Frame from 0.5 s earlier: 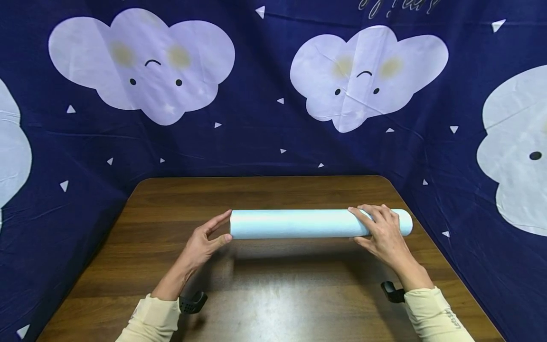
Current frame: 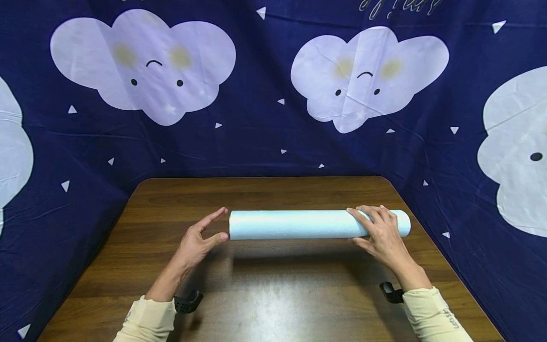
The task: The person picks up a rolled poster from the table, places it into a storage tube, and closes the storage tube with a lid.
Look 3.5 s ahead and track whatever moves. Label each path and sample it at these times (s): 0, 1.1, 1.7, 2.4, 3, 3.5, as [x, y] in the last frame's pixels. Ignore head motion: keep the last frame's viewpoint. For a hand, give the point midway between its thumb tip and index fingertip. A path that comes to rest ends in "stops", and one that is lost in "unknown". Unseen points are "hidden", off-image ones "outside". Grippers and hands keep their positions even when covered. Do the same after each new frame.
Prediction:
light blue storage tube: [320, 224] [304, 226] [291, 229] [280, 234] stops
left hand: [227, 222] [232, 228] [225, 233] [219, 236] stops
right hand: [352, 227] [337, 227] [322, 229] [309, 233] stops

